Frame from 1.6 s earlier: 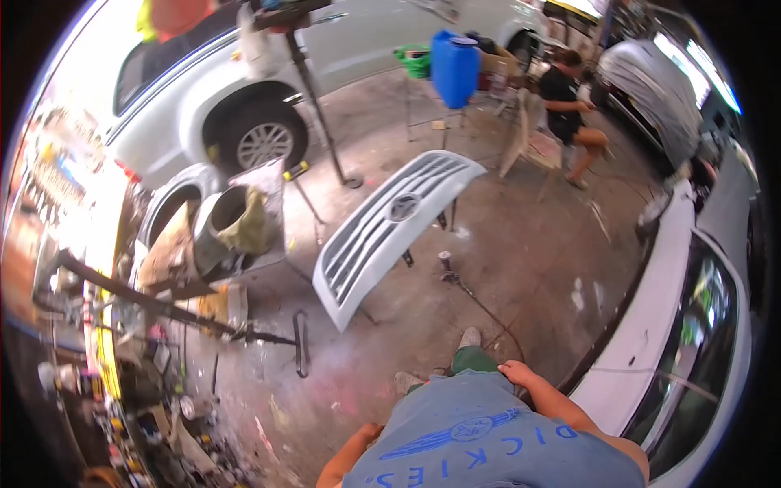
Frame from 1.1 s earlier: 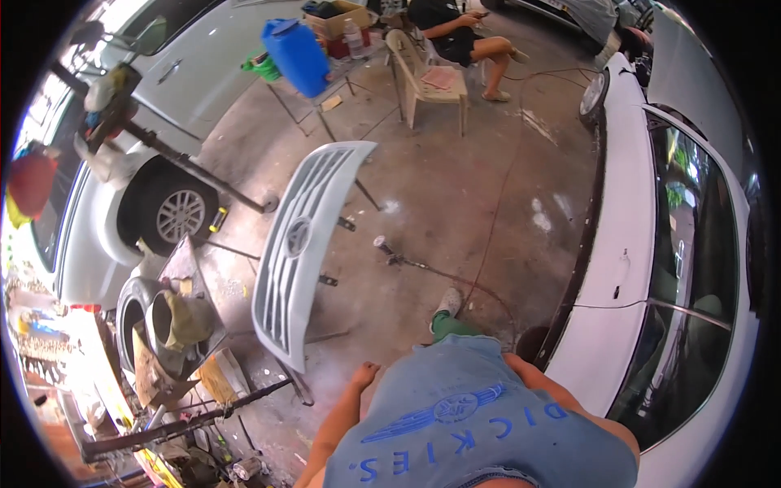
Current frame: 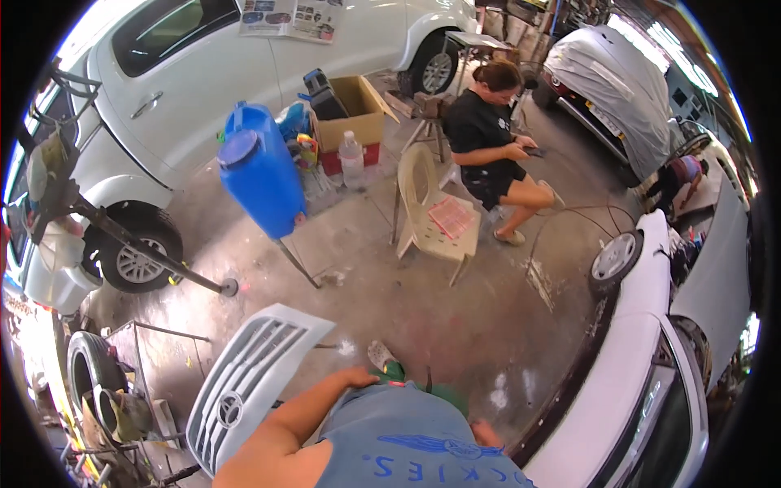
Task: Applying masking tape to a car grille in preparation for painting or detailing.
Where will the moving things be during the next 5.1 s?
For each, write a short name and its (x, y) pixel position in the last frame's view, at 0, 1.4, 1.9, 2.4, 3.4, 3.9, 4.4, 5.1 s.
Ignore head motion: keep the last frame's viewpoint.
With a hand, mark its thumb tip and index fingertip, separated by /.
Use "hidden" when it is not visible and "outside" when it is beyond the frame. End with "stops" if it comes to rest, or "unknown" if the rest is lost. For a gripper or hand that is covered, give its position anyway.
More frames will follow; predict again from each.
black tool case with blue latches: (325, 95) (330, 98) (350, 70) (369, 61) (375, 66) (336, 92) (341, 98) (341, 98)
roll of masking tape: hidden hidden hidden hidden (333, 99) (309, 107) (351, 306) (413, 451)
left hand: (381, 380)/(366, 382) (329, 183)/(329, 177) (312, 132)/(316, 125) (353, 123)/(358, 128) (329, 91)/(328, 91) (323, 116)/(309, 117) (391, 300)/(377, 314) (433, 455)/(428, 457)
right hand: (468, 428)/(468, 427) (313, 94)/(309, 96) (357, 55)/(355, 55) (383, 40)/(382, 38) (390, 50)/(388, 48) (350, 85)/(344, 77) (373, 299)/(359, 306) (432, 437)/(422, 446)

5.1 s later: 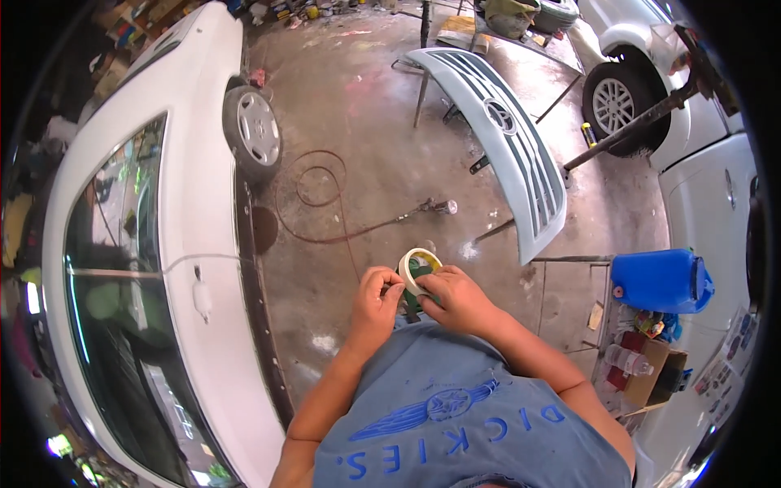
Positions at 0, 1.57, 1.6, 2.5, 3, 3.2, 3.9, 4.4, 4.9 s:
roll of masking tape: (420, 271) (458, 152) (457, 157) (466, 176) (469, 183) (486, 197) (486, 185) (486, 178) (488, 178)
strip of masking tape: hidden hidden hidden (463, 197) (456, 181) (469, 177) (487, 162) stops
left hand: (398, 286)/(398, 280) (454, 84)/(453, 84) (457, 88)/(455, 89) (472, 179)/(471, 186) (468, 161)/(466, 166) (458, 145)/(460, 148) (479, 150)/(478, 141) stops
right hand: (425, 301)/(421, 284) (438, 153)/(444, 153) (436, 157)/(441, 158) (470, 210)/(466, 188) (465, 193)/(461, 184) (477, 200)/(477, 198) (495, 181)/(500, 182) (497, 174)/(505, 177) (499, 175)/(506, 179)

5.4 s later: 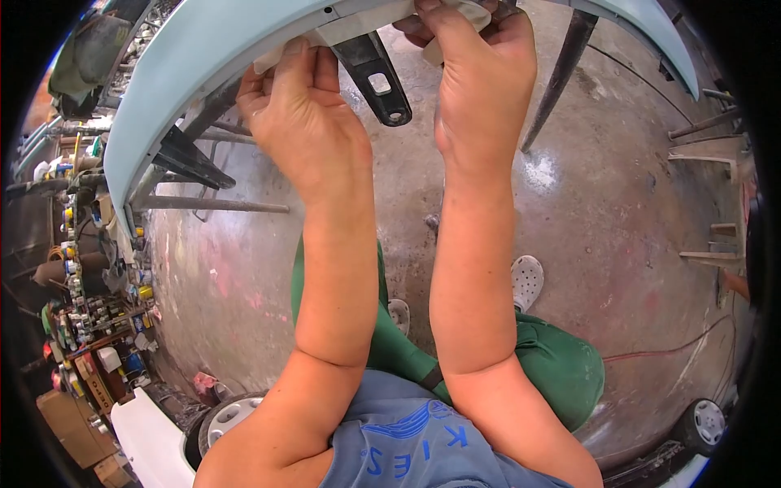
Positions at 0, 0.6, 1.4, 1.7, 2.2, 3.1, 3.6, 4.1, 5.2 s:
roll of masking tape: (434, 52) (498, 35) (387, 111) (278, 136) (390, 189) (428, 178) (426, 190) (407, 179) (420, 239)
left hand: (293, 42)/(258, 46) (310, 38)/(274, 44) (337, 185)/(314, 142) (290, 207)/(251, 165) (361, 222)/(364, 207) (390, 198)/(390, 187) (382, 207)/(383, 202) (252, 176)/(249, 170) (266, 135)/(282, 126)
right hand: outside outside (420, 200)/(405, 111) (305, 235)/(257, 172) (388, 255)/(377, 199) (415, 232)/(401, 181) (408, 244)/(389, 204) (416, 221)/(432, 188) (409, 134)/(391, 128)

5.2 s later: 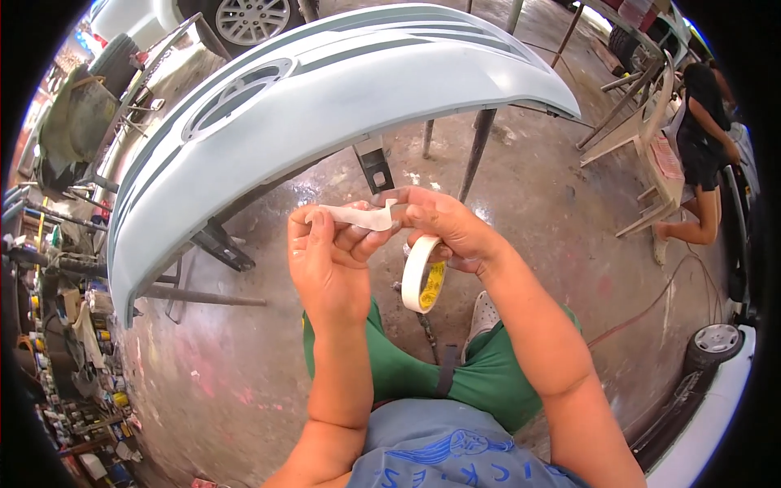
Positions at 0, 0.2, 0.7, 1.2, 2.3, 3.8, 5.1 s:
roll of masking tape: (423, 273) (428, 238) (432, 190) (409, 174) (406, 238) (431, 241) (429, 246)
strip of masking tape: (359, 217) (370, 198) (376, 153) (368, 140) (373, 144) stops
left hand: (314, 216)/(325, 210) (313, 209)/(318, 201) (333, 168)/(322, 164) (331, 153)/(322, 149) (343, 152)/(331, 151) (410, 264)/(407, 253) (407, 269)/(405, 267)
right hand: (407, 208)/(387, 207) (419, 185)/(413, 185) (433, 139)/(435, 146) (405, 127)/(403, 121) (409, 183)/(384, 159) (428, 274)/(427, 251) (421, 276)/(411, 260)

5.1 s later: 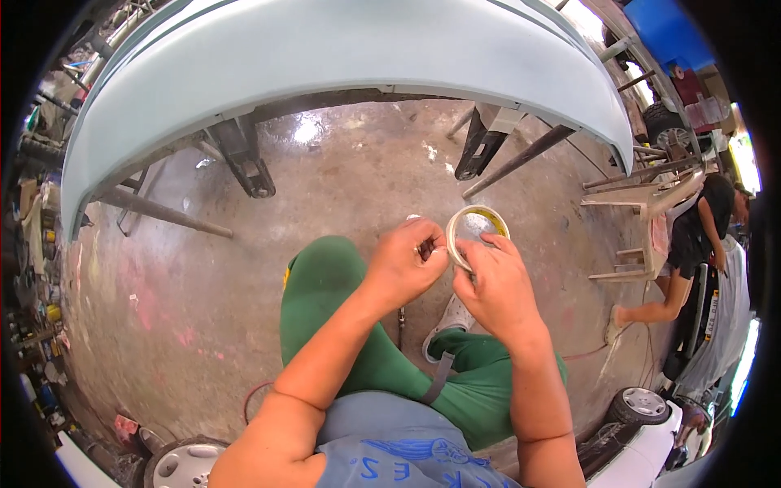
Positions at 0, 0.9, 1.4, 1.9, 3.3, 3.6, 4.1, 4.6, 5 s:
roll of masking tape: (477, 238) (444, 232) (323, 270) (286, 196) (267, 212) (265, 229) (367, 213) (394, 223) (412, 213)
strip of masking tape: hidden hidden (259, 218) (229, 134) (222, 123) (232, 123) stops
left hand: (441, 252)/(437, 248) (387, 220)/(386, 223) (225, 212)/(234, 211) (200, 143)/(204, 140) (199, 134)/(196, 124) (213, 169)/(213, 120) (327, 257)/(320, 241) (350, 252)/(349, 237) (365, 238)/(361, 224)
right hand: (462, 266)/(460, 247) (444, 254)/(442, 235) (323, 193)/(318, 193) (303, 117)/(289, 121) (276, 143)/(265, 122) (264, 155)/(251, 102) (383, 246)/(374, 205) (386, 267)/(391, 259) (399, 260)/(402, 254)

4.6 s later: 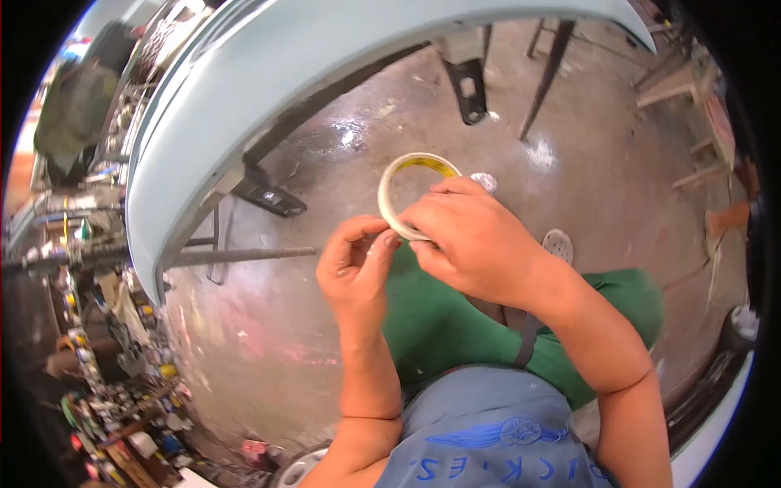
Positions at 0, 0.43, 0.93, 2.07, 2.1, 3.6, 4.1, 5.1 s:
roll of masking tape: (420, 194) (435, 178) (454, 175) (414, 287) (399, 283) (312, 193) (305, 279) (401, 232)
strip of masking tape: hidden hidden hidden (328, 227) (319, 230) (262, 168) (245, 176) (248, 178)
left hand: (391, 235)/(384, 223) (399, 218)/(391, 206) (410, 217)/(408, 214) (269, 246)/(277, 242) (267, 247)/(275, 243) (242, 175)/(231, 178) (223, 251)/(223, 210) (298, 244)/(290, 223)
right hand: (423, 240)/(422, 231) (435, 230)/(435, 223) (452, 224)/(451, 207) (379, 229)/(388, 211) (359, 222)/(365, 204) (281, 139)/(295, 125) (288, 233)/(280, 191) (408, 252)/(399, 224)

